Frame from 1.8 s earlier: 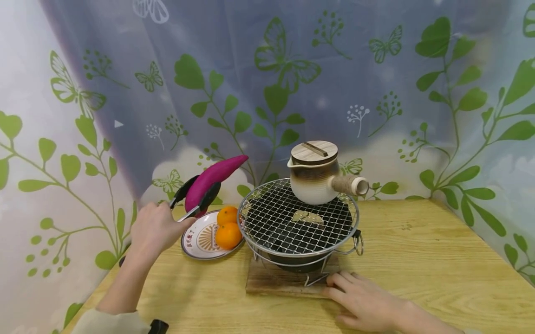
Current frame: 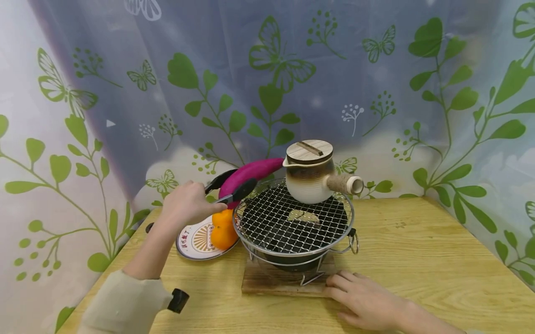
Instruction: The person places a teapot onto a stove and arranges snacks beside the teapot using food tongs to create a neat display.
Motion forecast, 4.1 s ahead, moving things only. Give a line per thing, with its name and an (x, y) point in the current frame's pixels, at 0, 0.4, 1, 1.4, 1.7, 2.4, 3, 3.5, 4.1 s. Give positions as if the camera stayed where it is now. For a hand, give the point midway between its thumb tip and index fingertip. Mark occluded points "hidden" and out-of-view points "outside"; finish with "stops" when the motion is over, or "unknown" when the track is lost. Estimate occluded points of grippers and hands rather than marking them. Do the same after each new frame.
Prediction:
black-tipped metal tongs: (222, 199) (230, 198) (233, 200) (232, 202) (231, 203) (227, 206) (224, 207) (222, 208) (206, 228)
purple sweet potato: (247, 174) (253, 176) (256, 179) (255, 182) (254, 184) (254, 186) stops
left hand: (217, 206) (223, 204) (227, 207) (226, 209) (226, 211) (221, 213) (218, 216) (215, 216) (198, 235)

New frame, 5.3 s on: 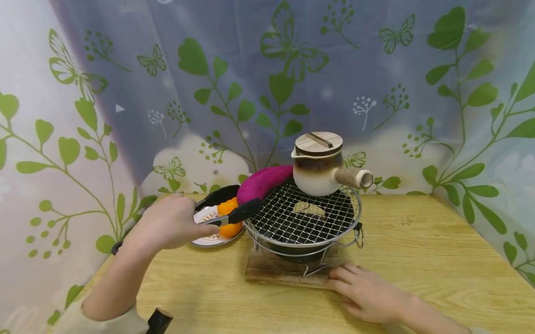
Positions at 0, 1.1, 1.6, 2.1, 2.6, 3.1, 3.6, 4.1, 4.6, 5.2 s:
black-tipped metal tongs: (214, 221) (201, 225) (204, 212) (201, 199) (191, 200) (195, 218) (203, 241) (207, 246) stops
left hand: (207, 227) (197, 213) (200, 201) (195, 192) (187, 195) (193, 212) (200, 233) (204, 240) (205, 244) (208, 239)

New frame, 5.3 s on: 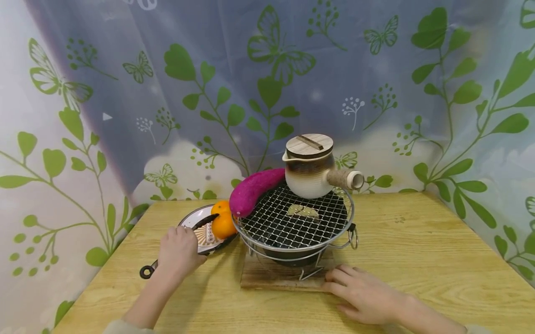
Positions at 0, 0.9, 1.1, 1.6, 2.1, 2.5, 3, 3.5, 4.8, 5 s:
black-tipped metal tongs: (202, 252) (168, 236) (165, 233) (170, 222) (174, 211) (186, 205) (203, 209) (224, 220) (279, 234) (280, 232)
orange: (224, 225) (196, 201) (195, 195) (203, 180) (211, 166) (229, 162) (248, 169) (275, 179) (328, 203) (328, 202)
left hand: (201, 245) (164, 226) (161, 223) (164, 211) (168, 199) (184, 194) (200, 195) (224, 203) (275, 211) (277, 211)

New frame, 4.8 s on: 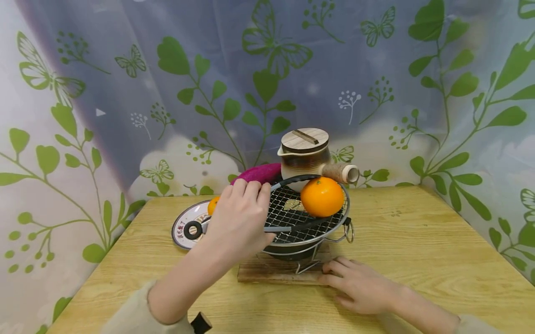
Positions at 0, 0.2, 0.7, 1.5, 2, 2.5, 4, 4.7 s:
black-tipped metal tongs: (274, 229) (275, 228) (273, 225) (272, 229) (267, 227) (257, 231) (207, 206) (189, 194)
left hand: (270, 207) (272, 206) (270, 204) (269, 207) (264, 208) (255, 210) (204, 193) (186, 185)

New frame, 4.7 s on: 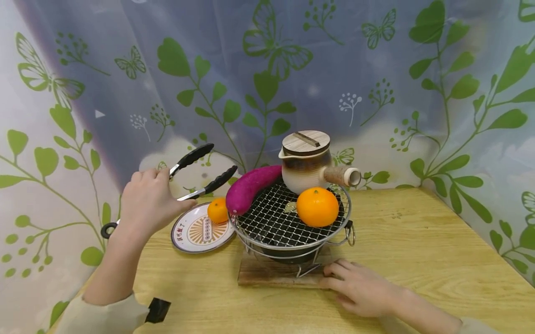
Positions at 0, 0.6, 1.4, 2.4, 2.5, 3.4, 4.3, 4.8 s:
black-tipped metal tongs: (189, 197) (181, 207) (187, 222) (202, 231) (203, 233) (206, 231) (184, 226) (172, 217)
orange: (218, 211) (218, 211) (218, 211) (216, 210) (216, 211) (218, 210) (207, 195) (203, 179)
left hand: (186, 188) (179, 204) (185, 223) (197, 227) (197, 227) (200, 227) (179, 214) (169, 206)

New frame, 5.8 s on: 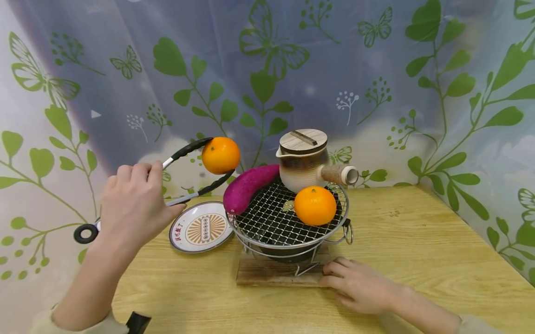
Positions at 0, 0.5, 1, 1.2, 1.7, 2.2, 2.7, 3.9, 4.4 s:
black-tipped metal tongs: (178, 200) (194, 205) (208, 215) (212, 217) (219, 223) (221, 225) (225, 231) (215, 228) (213, 215)
orange: (221, 156) (243, 159) (259, 174) (262, 177) (269, 186) (270, 193) (273, 203) stops
left hand: (176, 187) (192, 188) (207, 197) (211, 199) (218, 203) (220, 205) (224, 213) (214, 211) (210, 196)

